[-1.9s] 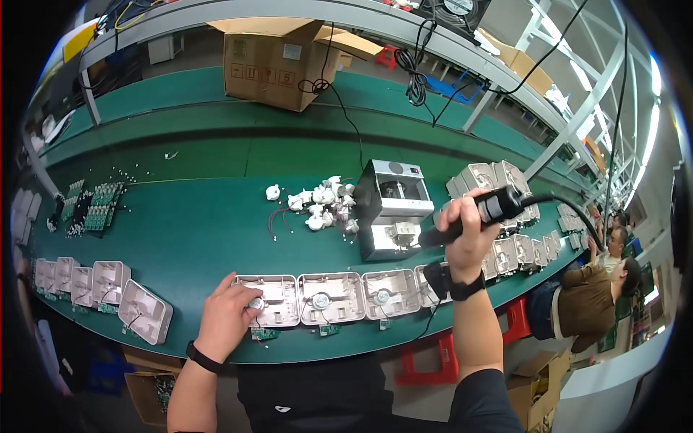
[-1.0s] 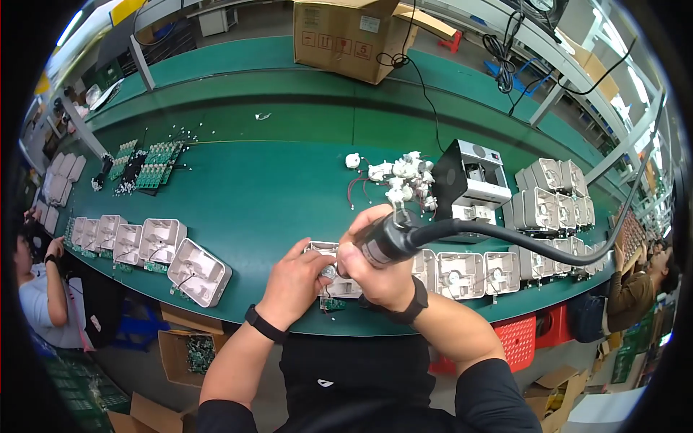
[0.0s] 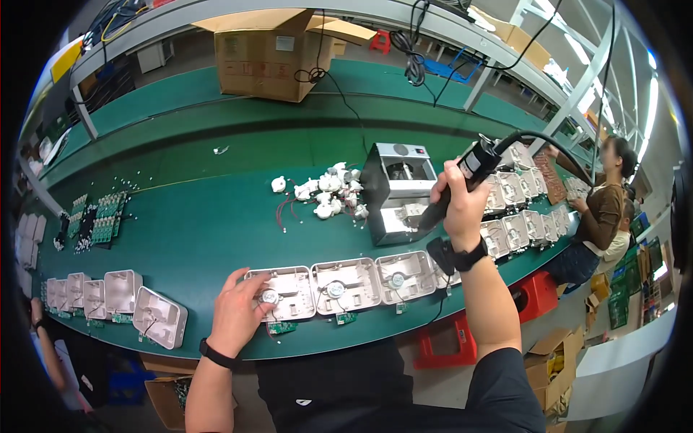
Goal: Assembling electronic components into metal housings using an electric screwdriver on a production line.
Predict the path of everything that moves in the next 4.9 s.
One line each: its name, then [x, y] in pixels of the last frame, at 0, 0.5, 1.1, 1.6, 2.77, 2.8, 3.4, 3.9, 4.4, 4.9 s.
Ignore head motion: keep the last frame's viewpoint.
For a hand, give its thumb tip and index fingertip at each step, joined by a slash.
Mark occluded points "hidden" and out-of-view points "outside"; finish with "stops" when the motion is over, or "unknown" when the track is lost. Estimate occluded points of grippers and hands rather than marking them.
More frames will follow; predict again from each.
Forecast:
black electric screwdriver: [463, 179] [297, 249] [250, 260] [244, 257] [211, 336] [213, 335] [268, 312] [309, 296] stops
white housing with motor: [281, 294] [281, 294] [281, 294] [281, 294] [263, 310] [270, 308] [403, 269] [420, 277] [543, 227] [546, 217]
white housing with motor: [345, 286] [345, 286] [345, 286] [345, 286] [356, 279] [366, 278] [466, 257] [486, 254] [565, 225] [564, 217]
left hand: [272, 307]/[268, 281] [277, 301]/[261, 259] [276, 295]/[270, 274] [273, 296]/[265, 268] [262, 375]/[254, 370] [262, 375]/[254, 369] [297, 360]/[290, 351] [326, 340]/[319, 334] [327, 332]/[319, 323] [325, 333]/[315, 323]
right hand: [449, 166]/[449, 170] [259, 260]/[267, 232] [220, 279]/[224, 259] [214, 277]/[226, 249] [312, 298]/[319, 303] [318, 299]/[326, 304] [427, 266]/[432, 273] [440, 270]/[451, 280] [546, 236]/[551, 244] [552, 222]/[556, 227]

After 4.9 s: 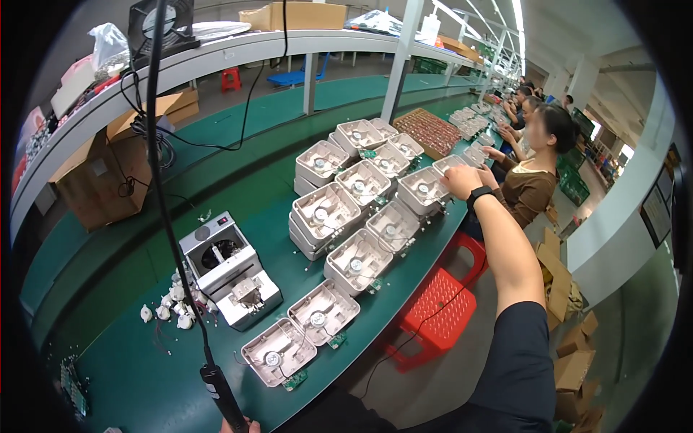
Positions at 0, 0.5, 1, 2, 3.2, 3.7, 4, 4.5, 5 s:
black electric screwdriver: [223, 397] [225, 397] [232, 401] [223, 403] [231, 404] [257, 395] [220, 420] [211, 421] [225, 411]
white housing with motor: [278, 352] [278, 352] [278, 352] [329, 327] [372, 243] stops
white housing with motor: [324, 312] [324, 312] [324, 312] [373, 254] [406, 212] [397, 219] stops
left hand: [255, 422]/[244, 416] [256, 422]/[245, 417] [256, 423]/[247, 421] [255, 425]/[247, 421] [261, 424]/[251, 419] [291, 422]/[273, 408] outside outside unknown
right hand: [441, 181]/[450, 181] [433, 187]/[443, 185] [439, 179]/[444, 180] [360, 296]/[376, 298] [395, 229]/[405, 226] [274, 403]/[268, 379] [223, 420]/[218, 400] [213, 417]/[210, 395] [228, 403]/[223, 385]

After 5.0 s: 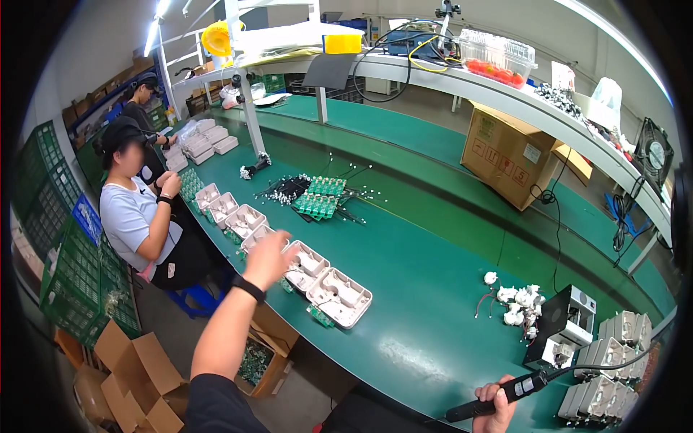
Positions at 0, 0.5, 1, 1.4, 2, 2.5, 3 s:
black electric screwdriver: [504, 395] [512, 391] [557, 390] [584, 403] [570, 370] [578, 365] [578, 365]
white housing with wired circuit board: [339, 298] [353, 311] [466, 370] [509, 403] [515, 411] [516, 412] [529, 396]
white housing with wired circuit board: [303, 266] [313, 276] [424, 340] [478, 378] [490, 387] stops
white housing with wired circuit board: [258, 241] [276, 253] [373, 318] [428, 361] [442, 371] stops
white housing with wired circuit board: [245, 222] [253, 227] [338, 286] [393, 330] [400, 340] stops
left hand: [295, 251]/[285, 236] [259, 245]/[256, 243] [348, 307]/[341, 305] [402, 354]/[397, 347] [408, 373]/[416, 354] [407, 391]/[422, 371] [419, 392]/[425, 372]
right hand: [501, 392]/[503, 379] [512, 385]/[517, 374] [544, 381]/[558, 373] [570, 394]/[583, 387] [567, 370]/[577, 361] [532, 420]/[539, 416] [536, 371]/[543, 366]

